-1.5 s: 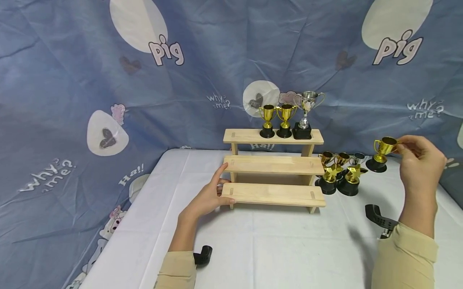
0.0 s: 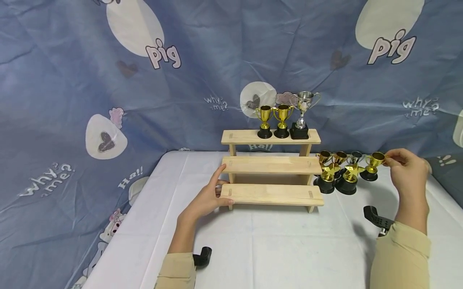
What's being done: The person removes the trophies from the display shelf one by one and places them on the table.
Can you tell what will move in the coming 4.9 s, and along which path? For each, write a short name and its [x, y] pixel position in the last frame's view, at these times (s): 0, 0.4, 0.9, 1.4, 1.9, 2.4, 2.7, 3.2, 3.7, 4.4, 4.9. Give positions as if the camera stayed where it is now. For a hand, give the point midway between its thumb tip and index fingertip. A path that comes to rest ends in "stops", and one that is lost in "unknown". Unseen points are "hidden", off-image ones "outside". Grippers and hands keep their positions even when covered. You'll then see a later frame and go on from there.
small gold cup trophy: [373, 166] [368, 171] [368, 175] stops
right hand: [381, 157] [376, 161] [374, 166] [376, 169] [377, 170] [378, 169] [382, 164] [365, 149] [336, 145] [316, 133] [310, 127]

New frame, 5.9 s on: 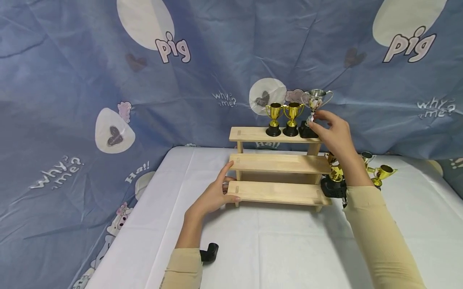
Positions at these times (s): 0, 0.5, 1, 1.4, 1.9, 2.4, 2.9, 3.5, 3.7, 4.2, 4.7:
large silver cup trophy: [313, 114] [312, 114] [313, 115] [313, 116] [316, 116] [319, 118] [324, 123] [331, 127] [334, 130] [335, 140] [340, 150]
right hand: [306, 117] [304, 120] [304, 121] [305, 122] [306, 124] [309, 125] [314, 130] [321, 135] [324, 137] [325, 148] [329, 158]

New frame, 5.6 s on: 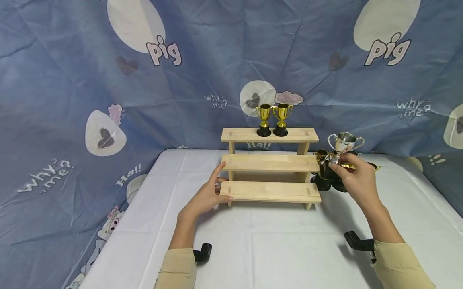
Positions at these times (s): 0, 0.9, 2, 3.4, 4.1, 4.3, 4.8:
large silver cup trophy: [337, 156] [336, 170] [330, 181] [333, 186] stops
right hand: [327, 163] [328, 176] [322, 189] [322, 193] [325, 190] [329, 185] [329, 171]

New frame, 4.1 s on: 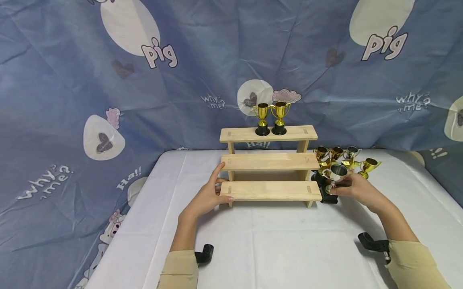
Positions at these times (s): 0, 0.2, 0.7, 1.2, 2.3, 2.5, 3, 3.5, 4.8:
right hand: [326, 188] [329, 182] [329, 169] [326, 165] [312, 147] [309, 145] [300, 136] [293, 132] [279, 126]

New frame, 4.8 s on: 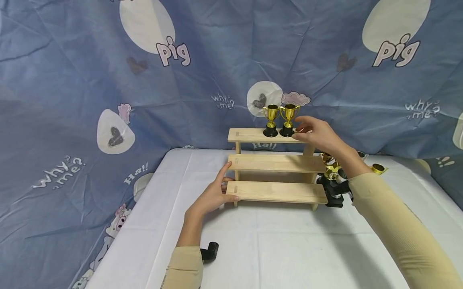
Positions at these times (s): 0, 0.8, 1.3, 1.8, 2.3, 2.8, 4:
small gold cup trophy: [288, 120] [288, 120] [288, 121] [289, 122] [292, 122] [297, 125] [312, 131]
right hand: [288, 128] [283, 128] [283, 127] [285, 127] [287, 128] [292, 132] [305, 138]

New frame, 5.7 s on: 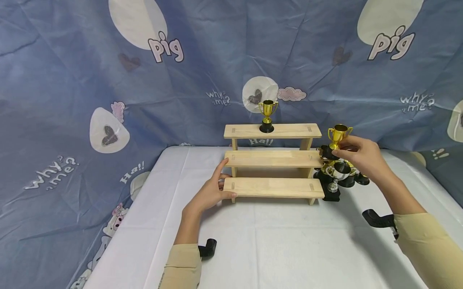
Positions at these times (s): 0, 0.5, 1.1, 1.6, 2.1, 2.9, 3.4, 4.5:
small gold cup trophy: [335, 141] [346, 143] [356, 147] [360, 153] [362, 160] [359, 175] [353, 180] [351, 185]
right hand: [328, 149] [338, 150] [348, 153] [352, 158] [354, 166] [352, 179] [346, 186] [345, 191]

